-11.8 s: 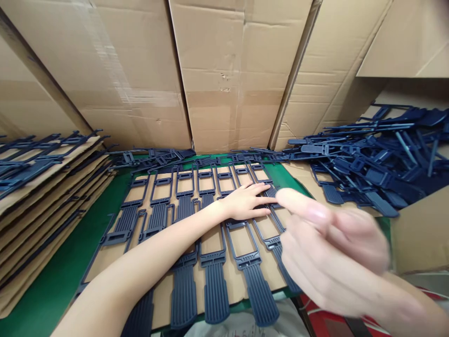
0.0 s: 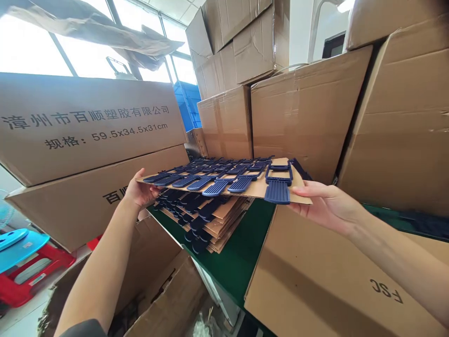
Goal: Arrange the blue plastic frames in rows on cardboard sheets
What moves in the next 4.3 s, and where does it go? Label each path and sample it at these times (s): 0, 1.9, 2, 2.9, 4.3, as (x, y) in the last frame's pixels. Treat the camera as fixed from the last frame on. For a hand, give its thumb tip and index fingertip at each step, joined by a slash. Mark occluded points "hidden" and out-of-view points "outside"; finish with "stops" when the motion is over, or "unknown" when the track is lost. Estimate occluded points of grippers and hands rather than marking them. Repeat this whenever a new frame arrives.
cardboard sheet loaded with blue frames: (224, 178) (201, 177) stops
blue plastic frame: hidden (313, 202) (308, 195) (281, 172) (267, 172)
left hand: (142, 173)/(154, 175) (154, 178)/(141, 169) (185, 220)/(182, 214) unknown
right hand: (291, 190)/(282, 181) (302, 204)/(300, 198) (296, 184)/(297, 189) (289, 167)/(287, 170) (274, 170)/(276, 181)

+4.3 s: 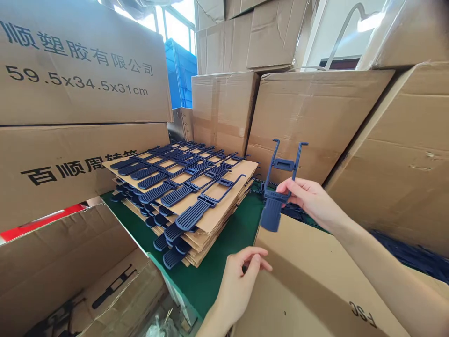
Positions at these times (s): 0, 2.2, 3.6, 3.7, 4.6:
blue plastic frame: (281, 183) hidden (237, 159) stops
left hand: (261, 253)/(271, 257) (262, 281)/(272, 268) (277, 233)/(277, 222) (275, 219)/(276, 204) (291, 201)/(289, 195)

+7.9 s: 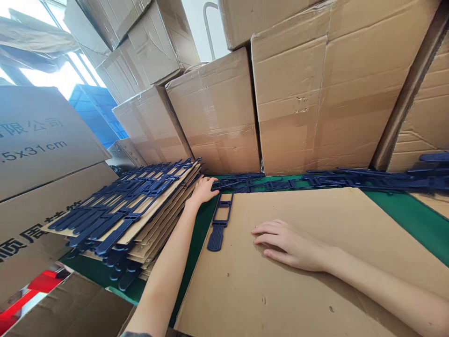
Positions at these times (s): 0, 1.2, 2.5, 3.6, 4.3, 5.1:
blue plastic frame: hidden hidden hidden (283, 237) (263, 246) (254, 300)
left hand: (217, 191)/(218, 182) (228, 191)/(225, 184) (220, 176)/(222, 172) (246, 219)/(261, 206) (221, 208)/(226, 201) (220, 212)/(228, 204)
right hand: (267, 253)/(256, 247) (266, 252)/(254, 245) (265, 251)/(255, 245) (269, 223)/(262, 226) (264, 236)/(261, 222) (255, 283)/(240, 290)

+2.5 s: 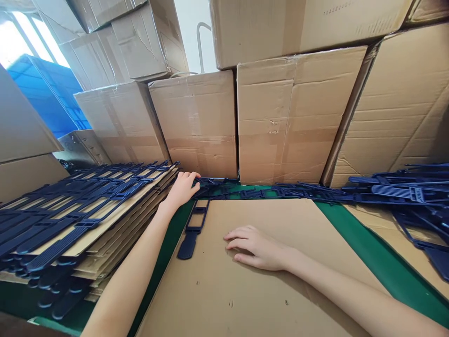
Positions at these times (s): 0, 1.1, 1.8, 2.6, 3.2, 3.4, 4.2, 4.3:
blue plastic frame: hidden (253, 244) (234, 254) (222, 311) (192, 318) (181, 305) (175, 295) (175, 295)
left hand: (198, 184)/(200, 180) (222, 226)/(236, 214) (197, 217)/(202, 210) (194, 221)/(204, 213) (195, 220)/(205, 212) stops
right hand: (237, 258)/(227, 253) (242, 230)/(235, 234) (236, 244)/(235, 230) (224, 291)/(209, 301) (185, 284)/(189, 273) (181, 275)/(186, 264) (241, 198)/(239, 190) (244, 199)/(242, 190)

